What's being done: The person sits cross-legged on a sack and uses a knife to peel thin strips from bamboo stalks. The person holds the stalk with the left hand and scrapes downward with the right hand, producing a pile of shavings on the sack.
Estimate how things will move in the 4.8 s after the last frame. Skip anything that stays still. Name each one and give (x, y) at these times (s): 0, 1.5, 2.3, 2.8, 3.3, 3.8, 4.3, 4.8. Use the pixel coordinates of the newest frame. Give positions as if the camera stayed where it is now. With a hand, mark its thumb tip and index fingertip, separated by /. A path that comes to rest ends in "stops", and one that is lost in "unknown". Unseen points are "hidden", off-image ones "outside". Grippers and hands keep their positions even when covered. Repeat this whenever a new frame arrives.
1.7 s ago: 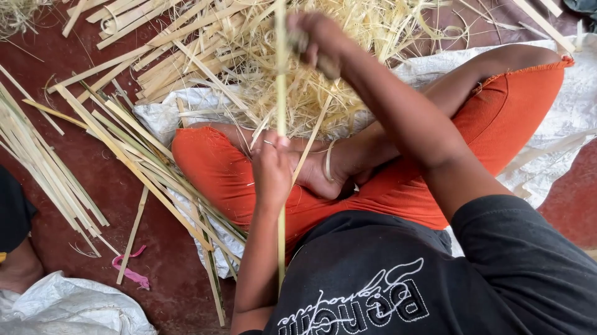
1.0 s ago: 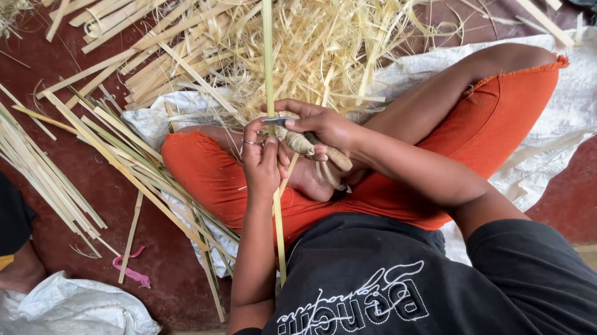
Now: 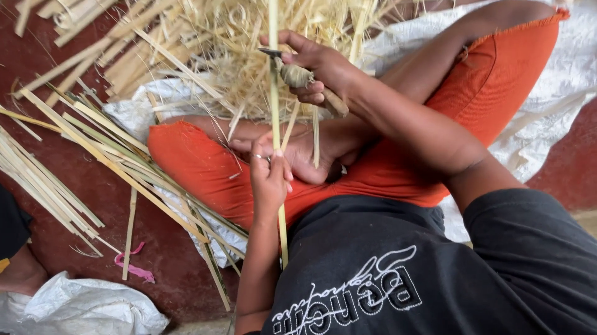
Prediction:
small knife with wooden handle: (304, 78) (300, 119) (309, 99) (298, 116) (300, 115) (320, 66) (310, 91) (295, 129)
long green bamboo strip: (276, 126) (267, 133) (278, 136) (269, 135) (271, 151) (264, 147) (277, 131) (254, 130)
left hand: (278, 151)/(278, 135) (268, 148)/(271, 144) (280, 161)/(283, 160) (274, 160)/(277, 158) (273, 155)/(280, 155) (267, 152)/(276, 147) (278, 148)/(287, 143) (258, 142)/(266, 136)
right hand: (281, 60)/(264, 42) (272, 100)/(259, 96) (285, 77)/(269, 74) (273, 97)/(257, 93) (275, 98)/(255, 95) (298, 28)/(274, 23) (282, 65)/(263, 52) (268, 116)/(245, 105)

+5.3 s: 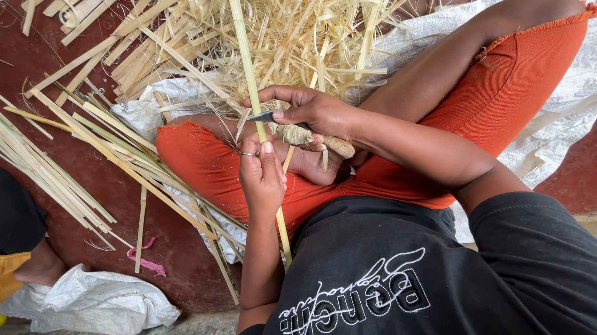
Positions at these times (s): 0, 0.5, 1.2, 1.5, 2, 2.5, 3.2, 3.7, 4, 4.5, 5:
small knife with wooden handle: (300, 128) (297, 132) (295, 128) (312, 81) (314, 87) (298, 142) (302, 139) (318, 91) (352, 41) (299, 122) (310, 93)
long green bamboo strip: (261, 132) (260, 131) (262, 131) (284, 156) (253, 136) (258, 137) (265, 139) (281, 156) (277, 148) (262, 126) (277, 125)
left hand: (266, 147)/(275, 139) (264, 147)/(274, 139) (265, 150)/(278, 144) (286, 164)/(294, 163) (252, 146)/(261, 133) (252, 144)/(270, 133) (261, 148)/(273, 149) (280, 156)/(288, 163) (276, 145)/(282, 146) (263, 130)/(261, 121) (279, 133)/(275, 125)
right hand: (272, 112)/(248, 98) (274, 113)/(258, 110) (269, 107)/(256, 111) (293, 51)/(283, 59) (293, 68)/(275, 39) (279, 138)/(246, 117) (277, 132)/(244, 121) (291, 75)/(260, 60) outside/(337, 28) (273, 115)/(248, 103) (283, 77)/(259, 65)

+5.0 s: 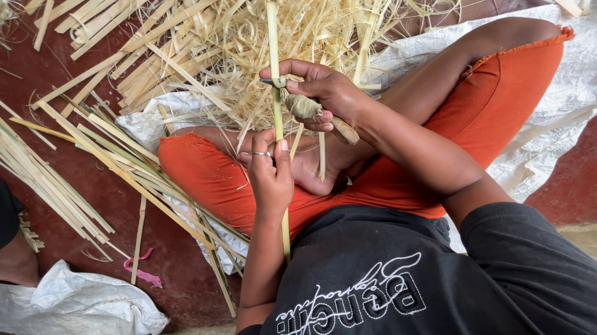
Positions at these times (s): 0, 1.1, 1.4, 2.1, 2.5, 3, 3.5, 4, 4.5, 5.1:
small knife with wooden handle: (312, 105) (297, 119) (300, 97) outside (309, 42) (304, 130) (308, 114) (292, 126) (288, 126) (290, 111)
long green bamboo strip: (279, 135) (268, 146) (274, 147) (273, 171) (217, 160) (151, 26) (197, 32) (244, 58) (252, 67) (260, 70)
left hand: (281, 143)/(277, 135) (267, 128)/(262, 110) (273, 132)/(269, 115) (275, 149)/(271, 130) (255, 146)/(250, 133) (252, 102)/(200, 93) (244, 123)/(250, 117) (255, 122)/(266, 125) (260, 124)/(268, 123) (269, 132)/(277, 131)
right hand: (286, 89)/(263, 78) (276, 95)/(259, 89) (276, 78)/(264, 70) outside (319, 95)/(327, 95) (277, 135)/(282, 138) (291, 100)/(273, 94) (269, 113)/(250, 102) (265, 111)/(254, 109) (268, 94)/(262, 94)

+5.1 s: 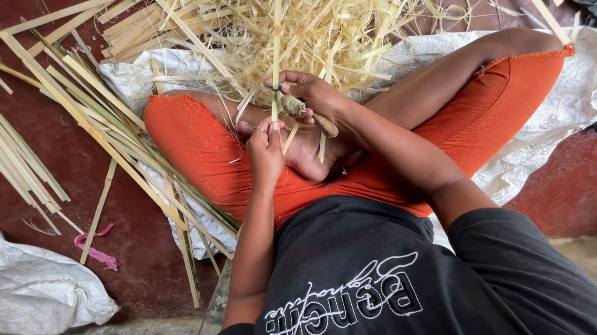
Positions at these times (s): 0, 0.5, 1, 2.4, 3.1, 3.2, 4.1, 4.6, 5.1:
small knife with wooden handle: (302, 106) (309, 96) (301, 97) (302, 117) (301, 110) (298, 109) (305, 113) (295, 114) (296, 116)
long green bamboo strip: (276, 61) (280, 79) (275, 67) (275, 85) (278, 83) (277, 84) (277, 88) stops
left hand: (274, 125)/(283, 124) (278, 121)/(287, 127) (275, 119)/(281, 126) (274, 105)/(283, 109) (279, 108)/(281, 119) (279, 108)/(280, 118) (279, 112)/(283, 105) (278, 113)/(277, 107) (276, 119)/(280, 112)
right hand: (284, 86)/(278, 85) (291, 75)/(281, 67) (281, 79)/(268, 76) (280, 94)/(273, 94) (278, 84)/(278, 90) (275, 84)/(277, 92) (288, 95)/(279, 87) (277, 89)/(275, 91) (276, 91)/(275, 96)

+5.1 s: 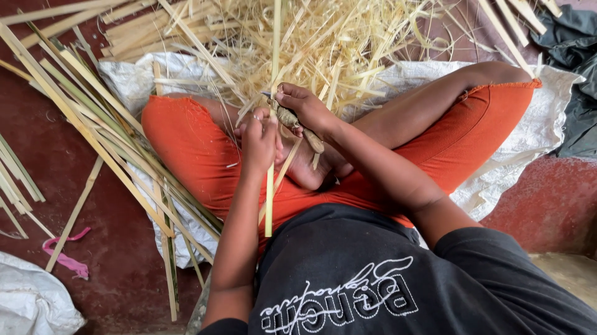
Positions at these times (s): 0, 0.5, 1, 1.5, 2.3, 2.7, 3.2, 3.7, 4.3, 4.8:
small knife with wooden handle: (294, 120) (298, 100) (292, 117) (292, 89) (367, 7) (329, 90) (303, 140) (313, 113) (311, 94) (313, 71)
long green bamboo strip: (274, 93) (276, 109) (267, 113) (271, 111) (283, 122) (276, 118) (275, 116) (281, 119) stops
left hand: (273, 122)/(278, 116) (275, 128)/(274, 136) (266, 122)/(274, 127) (269, 127)/(275, 130) (278, 148)/(286, 147) (274, 143)/(282, 140) (272, 135)/(280, 136) (280, 136)/(285, 144) (280, 143)/(287, 146) (279, 146)/(287, 150)
right hand: (276, 95)/(275, 100) (285, 81)/(279, 77) (274, 102)/(262, 96) (280, 73)/(268, 67) outside (311, 79)/(306, 46) (285, 123)/(277, 117) (298, 96)/(285, 86) (294, 77)/(293, 71) (299, 56)/(297, 45)

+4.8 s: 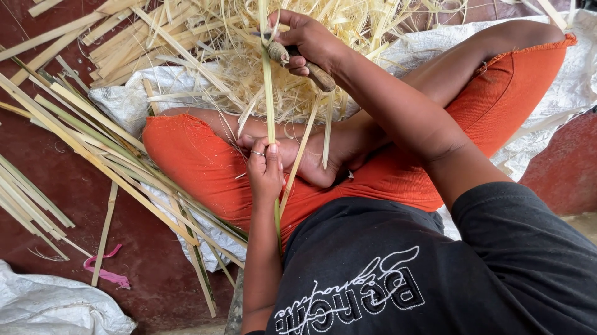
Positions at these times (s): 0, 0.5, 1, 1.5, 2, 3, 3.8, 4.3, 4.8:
small knife with wooden handle: (294, 56) outside (289, 134) (306, 80) (303, 106) (298, 130) (300, 113) (302, 143) (303, 134)
long green bamboo strip: (271, 116) (268, 132) (253, 114) (274, 123) (273, 123) (265, 112) (273, 118) stops
left hand: (270, 145)/(280, 147) (266, 174)/(276, 174) (256, 136)/(263, 134) (274, 153)/(281, 155) (271, 153)/(280, 153) (265, 134)/(272, 132) (272, 144)/(278, 143) (269, 140)/(276, 140) (271, 140)/(279, 143)
right hand: (276, 41)/(271, 30) outside/(303, 6) (267, 123)/(251, 116) (283, 64)/(267, 50) (281, 87)/(266, 81) (275, 112)/(268, 107) (280, 86)/(268, 101) (283, 132)/(271, 122) (284, 117)/(270, 116)

